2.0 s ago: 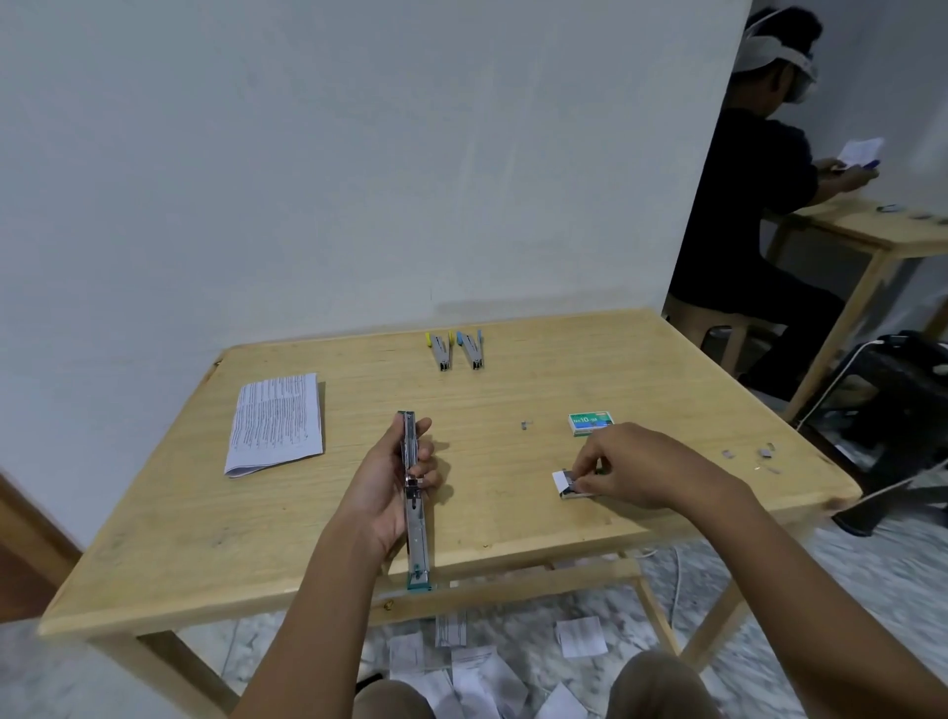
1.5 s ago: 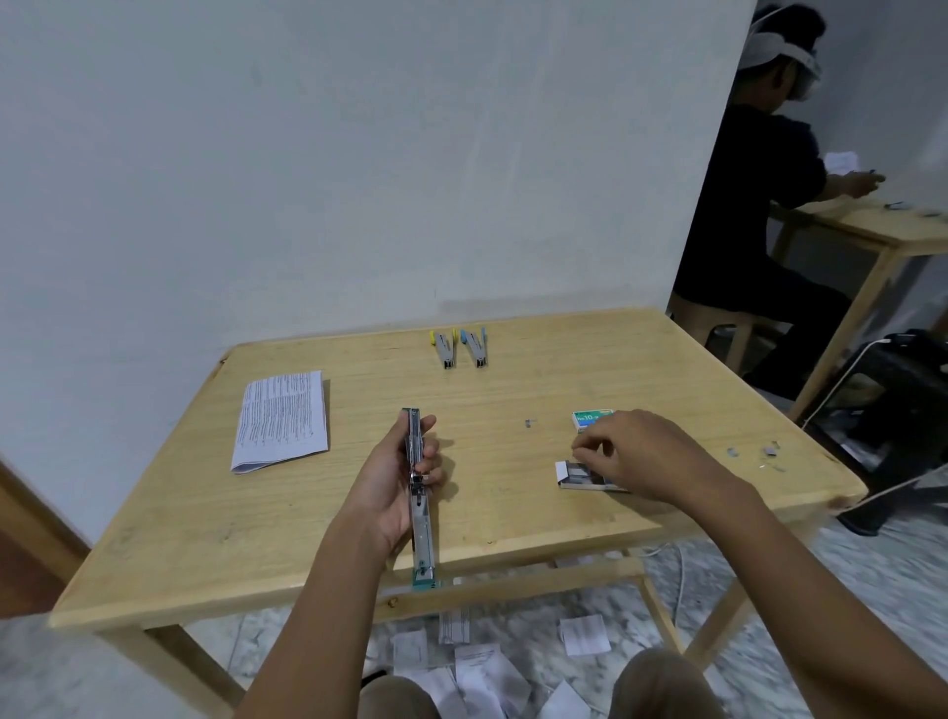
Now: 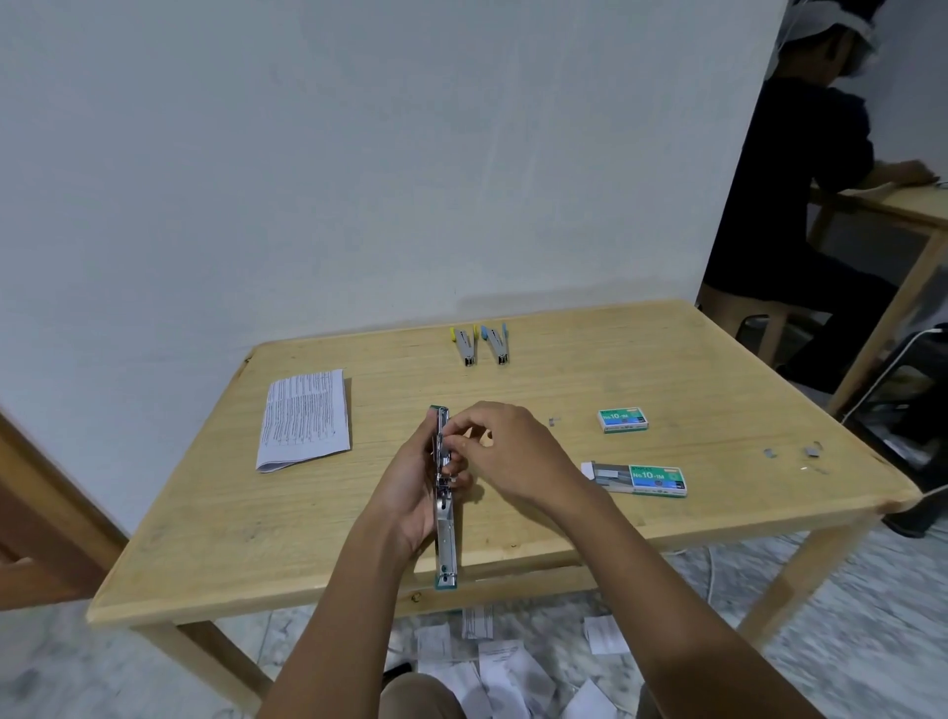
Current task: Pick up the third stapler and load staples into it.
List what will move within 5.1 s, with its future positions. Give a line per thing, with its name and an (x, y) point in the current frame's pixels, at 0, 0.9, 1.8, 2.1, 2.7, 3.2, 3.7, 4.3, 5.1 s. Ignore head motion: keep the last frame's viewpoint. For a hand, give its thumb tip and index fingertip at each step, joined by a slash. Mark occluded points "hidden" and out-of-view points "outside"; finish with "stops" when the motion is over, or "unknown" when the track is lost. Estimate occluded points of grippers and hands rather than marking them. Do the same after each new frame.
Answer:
green and silver stapler: (443, 497) (443, 495) (444, 496) (443, 495) (444, 498) (446, 485) (470, 454) (469, 456) (476, 424)
left hand: (444, 408)/(476, 436) (436, 410)/(470, 425) (430, 413)/(455, 432) (436, 411)/(461, 442) (434, 412)/(459, 433) (418, 420)/(440, 435) (460, 420)/(492, 420) (441, 402)/(506, 429) (350, 411)/(366, 425)
right hand: (449, 435)/(442, 432) (451, 455)/(439, 454) (449, 481)/(440, 469) (447, 439)/(443, 440) (448, 456)/(446, 446) (448, 567)/(452, 517) (456, 418)/(453, 418) (455, 404)/(452, 436) (461, 368)/(457, 397)

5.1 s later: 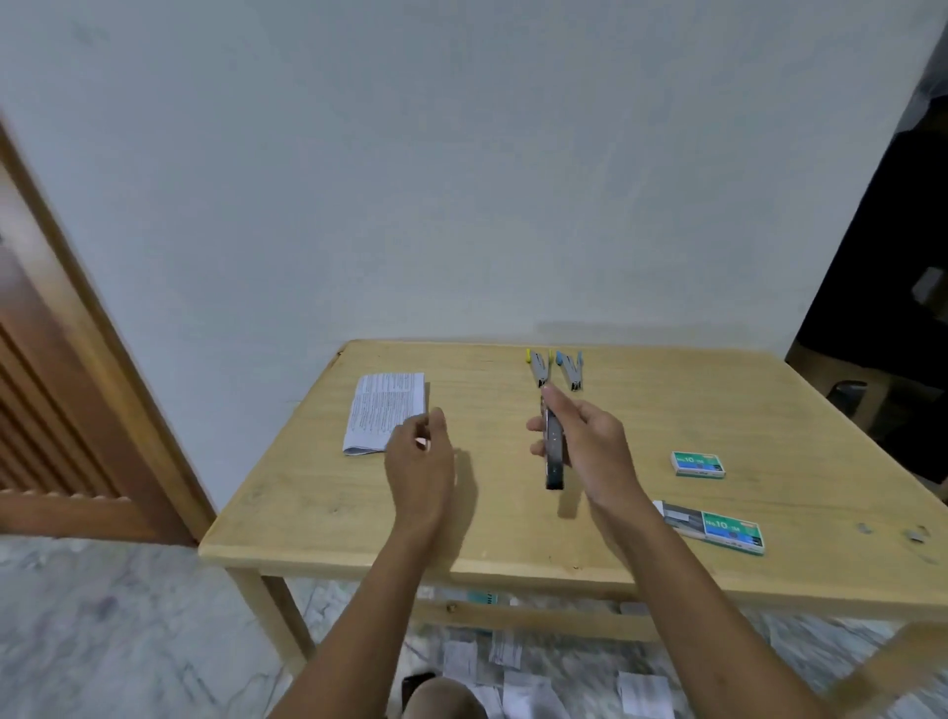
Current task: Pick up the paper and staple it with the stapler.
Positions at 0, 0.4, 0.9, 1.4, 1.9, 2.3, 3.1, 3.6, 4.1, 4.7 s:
green and silver stapler: (552, 442) (539, 449) (584, 430) (570, 426) (609, 454) (600, 484) (575, 487) (542, 517) (525, 513) (513, 507)
folded printed paper: (384, 411) (388, 410) (444, 396) (477, 429) (492, 444) (507, 456) (490, 439) (487, 440) (473, 445) (465, 451)
left hand: (435, 412)/(445, 427) (394, 428)/(350, 427) (418, 412)/(428, 410) (450, 415)/(471, 432) (447, 431)/(475, 436) (478, 434)/(492, 444) (509, 463)/(511, 454) (513, 460)/(519, 478) (504, 460)/(502, 474) (497, 477)/(506, 463)
right hand: (547, 387)/(536, 414) (539, 379)/(497, 420) (538, 396)/(530, 411) (528, 423)/(532, 419) (563, 448)/(552, 422) (539, 457)/(537, 473) (525, 480)/(536, 463) (502, 511)/(517, 480) (493, 509)/(506, 475) (489, 506)/(511, 474)

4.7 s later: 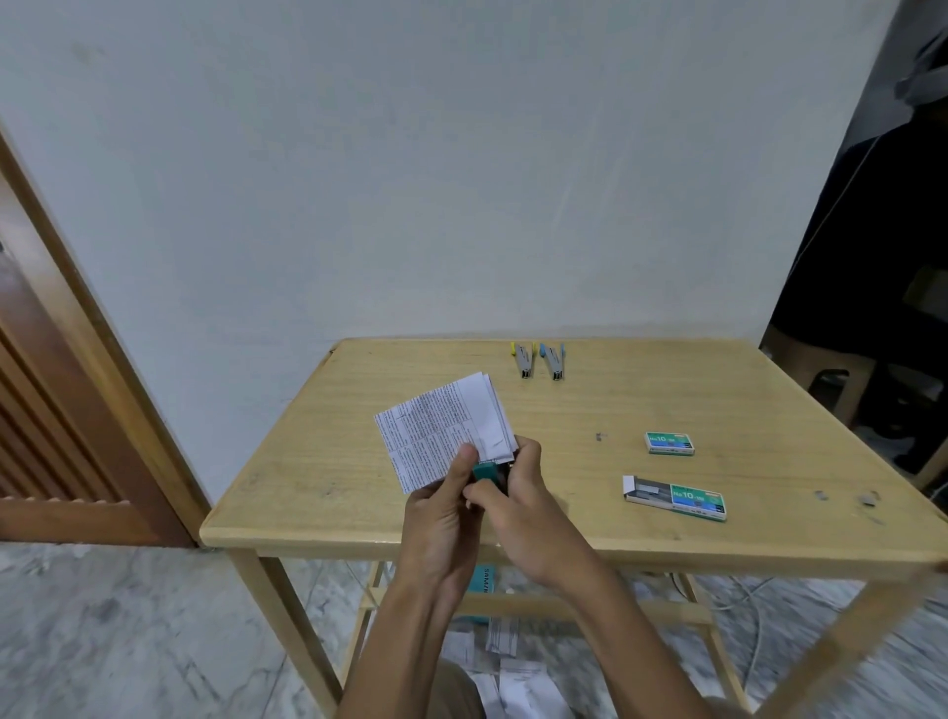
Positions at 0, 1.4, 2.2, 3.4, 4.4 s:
green and silver stapler: (490, 479) (512, 496) (515, 498) (520, 395) (487, 358)
folded printed paper: (446, 430) (462, 422) (463, 426) (408, 417) (394, 410)
left hand: (475, 452)/(486, 442) (485, 443)/(492, 447) (524, 482)/(529, 488) (395, 423)/(395, 413) (417, 419)/(388, 419)
right hand: (467, 478)/(488, 449) (493, 438)/(482, 441) (495, 434)/(481, 439) (515, 397)/(536, 410) (493, 371)/(495, 381)

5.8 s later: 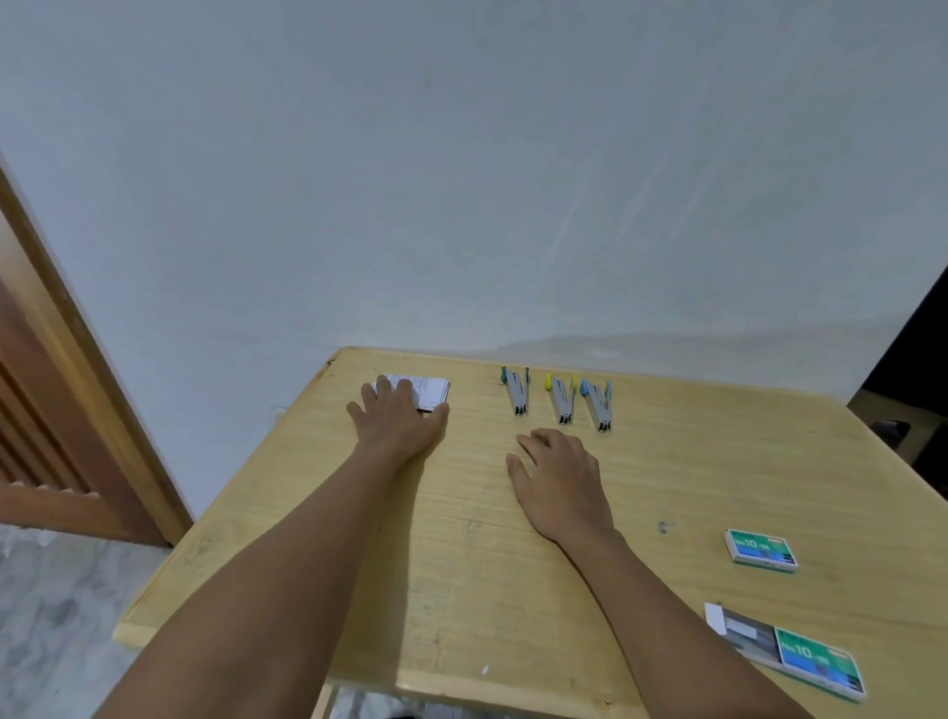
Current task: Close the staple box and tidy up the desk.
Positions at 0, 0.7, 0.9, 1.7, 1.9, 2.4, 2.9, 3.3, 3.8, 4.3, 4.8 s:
green and blue staple box: (800, 654) (800, 654) (799, 657) (796, 668) (793, 671) (781, 681) (796, 685) (790, 689) (781, 671) (810, 558) (775, 552)
left hand: (443, 405)/(410, 396) (517, 523)/(492, 497) (669, 607)/(639, 561) (746, 653)/(724, 623) (737, 664)/(716, 622) (746, 686)/(734, 645) (762, 696)/(742, 648) (765, 700)/(742, 652) (741, 657)/(737, 625) (737, 608)/(682, 526) (738, 598)/(717, 551)
right hand: (515, 450)/(521, 429) (642, 570)/(630, 547) (777, 645)/(784, 576) (808, 675)/(787, 622) (810, 680)/(788, 628) (782, 687)/(760, 632) (800, 698)/(775, 648) (797, 700)/(758, 647) (786, 687)/(755, 630) (813, 566)/(807, 531) (773, 566)/(765, 526)

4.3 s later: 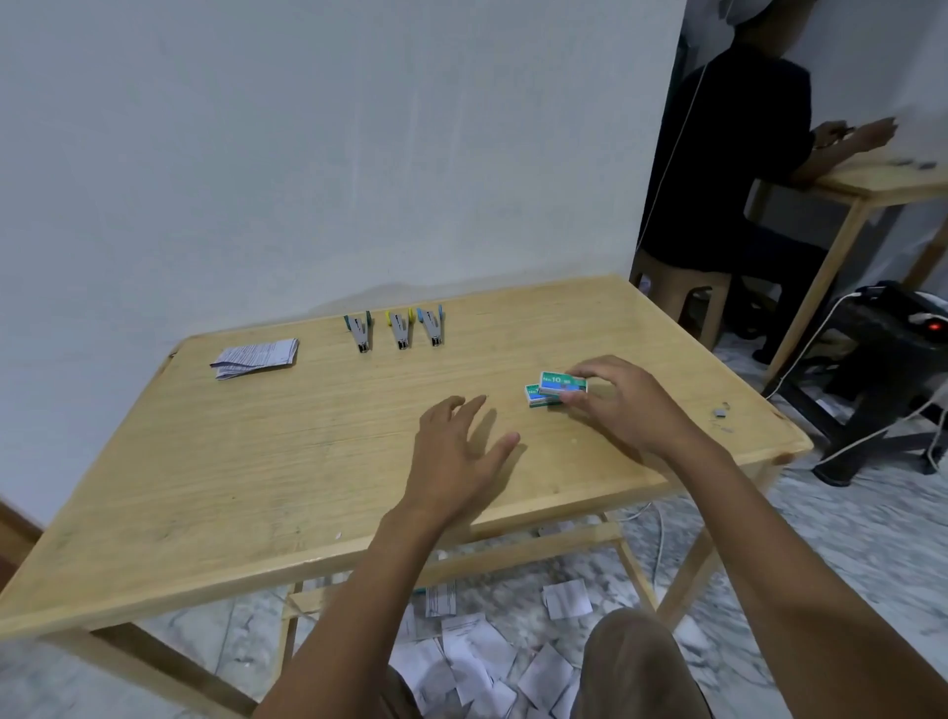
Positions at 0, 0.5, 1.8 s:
green and blue staple box: (563, 384) (552, 389) (544, 451)
green and blue staple box: (542, 397) (542, 397) (539, 465)
left hand: (516, 432)/(483, 393) (526, 429)/(517, 404) (500, 478)/(509, 451)
right hand: (566, 389)/(567, 368) (551, 401)/(549, 376) (548, 462)/(538, 426)

